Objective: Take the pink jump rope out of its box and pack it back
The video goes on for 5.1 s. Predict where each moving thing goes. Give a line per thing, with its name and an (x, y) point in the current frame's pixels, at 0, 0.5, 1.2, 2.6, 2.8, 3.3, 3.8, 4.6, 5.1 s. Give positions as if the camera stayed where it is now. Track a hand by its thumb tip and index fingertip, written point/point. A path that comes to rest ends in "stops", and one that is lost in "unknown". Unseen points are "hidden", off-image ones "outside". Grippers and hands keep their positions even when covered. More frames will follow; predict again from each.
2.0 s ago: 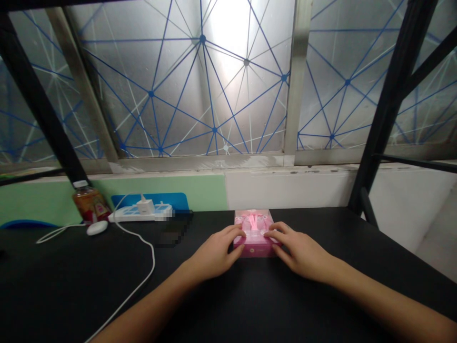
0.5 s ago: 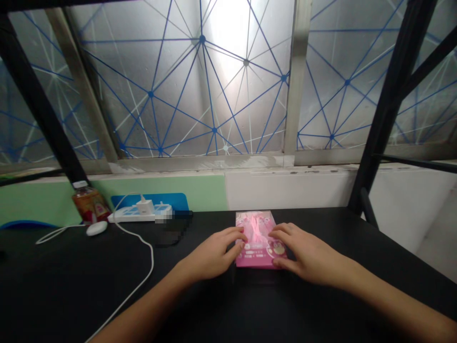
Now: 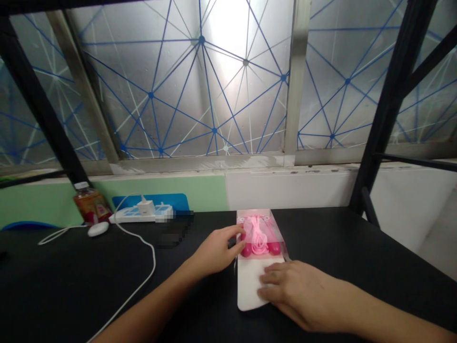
clear plastic box: (258, 232) (255, 219) (253, 221) (251, 219) (251, 222) (252, 228) (257, 231) (256, 235) (256, 239)
pink jump rope: (260, 238) (265, 275) (262, 277) (260, 270) (261, 276) (259, 264) (260, 254) (256, 240) (255, 233)
pink and white cardboard insert: (261, 264) (266, 291) (263, 293) (264, 288) (262, 292) (264, 284) (261, 283) (257, 254) (256, 246)
left hand: (245, 242)/(249, 236) (243, 226)/(245, 221) (246, 260)/(246, 253) (239, 234)/(242, 222) (238, 237)/(239, 230) (235, 245)/(242, 238) (236, 249)/(248, 239) (241, 248)/(246, 244) (243, 258)/(246, 244)
right hand: (279, 309)/(264, 313) outside (273, 259)/(270, 251) (259, 307)/(246, 279) (260, 328)/(249, 292) (256, 296)/(248, 271) outside/(254, 323) (278, 283)/(259, 273) (275, 254)/(270, 238)

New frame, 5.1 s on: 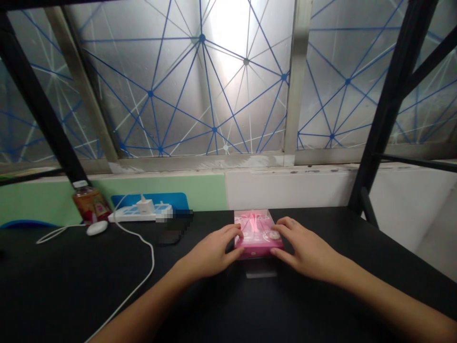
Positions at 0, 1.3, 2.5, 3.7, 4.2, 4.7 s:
left hand: (244, 253)/(246, 239) (239, 250)/(243, 245) (166, 230)/(164, 217) (177, 230)/(178, 226) (168, 230)/(174, 222) (168, 231)/(177, 220)
right hand: (276, 249)/(270, 233) (275, 263)/(267, 255) (279, 251)/(267, 233) (283, 253)/(270, 233) stops

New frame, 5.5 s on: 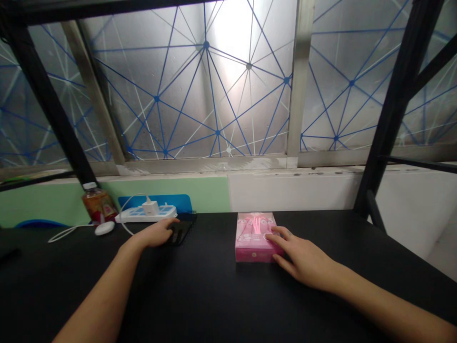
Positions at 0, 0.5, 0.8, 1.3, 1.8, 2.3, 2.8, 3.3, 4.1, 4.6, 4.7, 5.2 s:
left hand: (169, 233)/(179, 221) (178, 231)/(175, 222) (179, 235)/(174, 223) (179, 237)/(174, 223) (179, 238)/(175, 224) (178, 236)/(173, 222) (172, 232)/(176, 223) (173, 232)/(181, 225) (167, 234)/(179, 226) (165, 237)/(180, 229) (166, 235)/(179, 227) (171, 228)/(172, 226)

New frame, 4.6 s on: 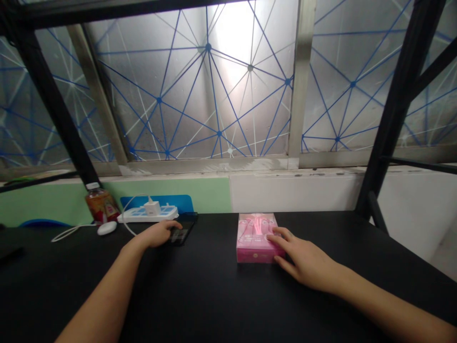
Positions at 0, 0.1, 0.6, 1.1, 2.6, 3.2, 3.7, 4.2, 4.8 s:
left hand: (167, 236)/(182, 228) (168, 235)/(181, 227) (174, 228)/(174, 226) (174, 228)/(174, 227) (172, 239)/(177, 225) (174, 236)/(177, 225) (171, 233)/(177, 226) stops

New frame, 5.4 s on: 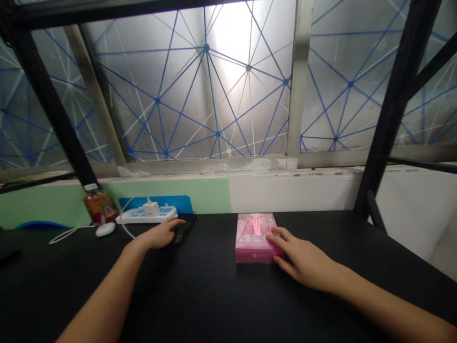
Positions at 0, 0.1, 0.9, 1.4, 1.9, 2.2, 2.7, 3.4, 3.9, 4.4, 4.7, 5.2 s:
clear plastic box: (257, 238) (257, 238) (254, 238) (250, 239) (255, 235) (260, 229) (260, 209) (253, 215) (253, 215) (253, 215) (253, 215) (249, 218)
pink jump rope: (257, 232) (257, 232) (253, 231) (250, 233) (254, 238) (261, 237) (267, 247) (261, 264) (257, 264) (259, 263) (260, 263) (259, 272)
pink and white cardboard insert: (257, 246) (257, 246) (255, 245) (251, 246) (254, 253) (262, 259) (268, 264) (261, 280) (261, 280) (263, 281) (262, 280) (261, 285)
left hand: (173, 237)/(185, 223) (179, 233)/(185, 221) (234, 255)/(244, 238) (237, 250)/(240, 239) (242, 245)/(244, 235) (247, 236)/(249, 225) (251, 214)/(249, 207) (249, 251)/(247, 247) (244, 251)/(244, 245) (248, 252)/(246, 245) (248, 241)/(247, 235) (240, 233)/(239, 229)
right hand: (280, 259)/(267, 238) (279, 258)/(267, 238) (276, 255)/(262, 238) (274, 249)/(262, 239) (273, 281)/(262, 264) (276, 294)/(262, 295) (290, 298)/(276, 299) (269, 250)/(266, 246) (264, 249)/(262, 246) (252, 299)/(243, 266) (253, 298)/(242, 273) (251, 319)/(243, 287)

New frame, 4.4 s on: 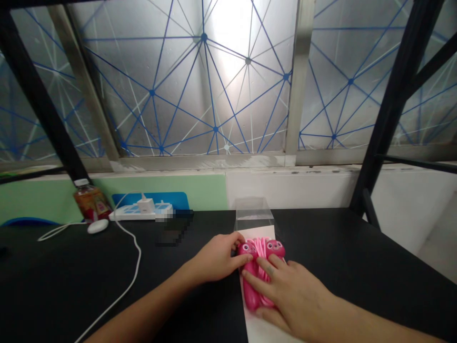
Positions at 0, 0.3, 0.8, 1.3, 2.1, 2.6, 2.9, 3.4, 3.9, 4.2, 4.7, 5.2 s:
clear plastic box: (254, 213) (254, 213) (250, 218) (254, 228) (259, 232) (257, 236) (256, 236) (257, 237) (252, 237) stops
pink jump rope: (264, 270) (264, 270) (264, 282) (261, 262) (259, 236) (256, 234) (255, 230) stops
pink and white cardboard insert: (267, 290) (266, 289) (264, 294) (266, 283) (260, 262) (259, 250) (256, 244) (257, 245) (253, 244) stops
left hand: (250, 257)/(247, 248) (250, 244)/(248, 237) (240, 235)/(239, 230) (237, 242)/(244, 237) (239, 244)/(250, 238) (246, 265)/(249, 238) (240, 250)/(245, 241) (241, 254)/(246, 245) (236, 254)/(242, 244) (243, 257)/(244, 247) (242, 252)/(248, 236) (234, 256)/(246, 243)
right hand: (256, 314)/(245, 274) (257, 313)/(243, 282) (255, 339)/(245, 299) (255, 289)/(246, 268) (271, 323)/(255, 292) (272, 258)/(270, 234) (278, 253)/(273, 240) (280, 255)/(276, 246) (272, 278)/(265, 261) (275, 253)/(270, 247) (274, 252)/(263, 243) (281, 258)/(262, 245)

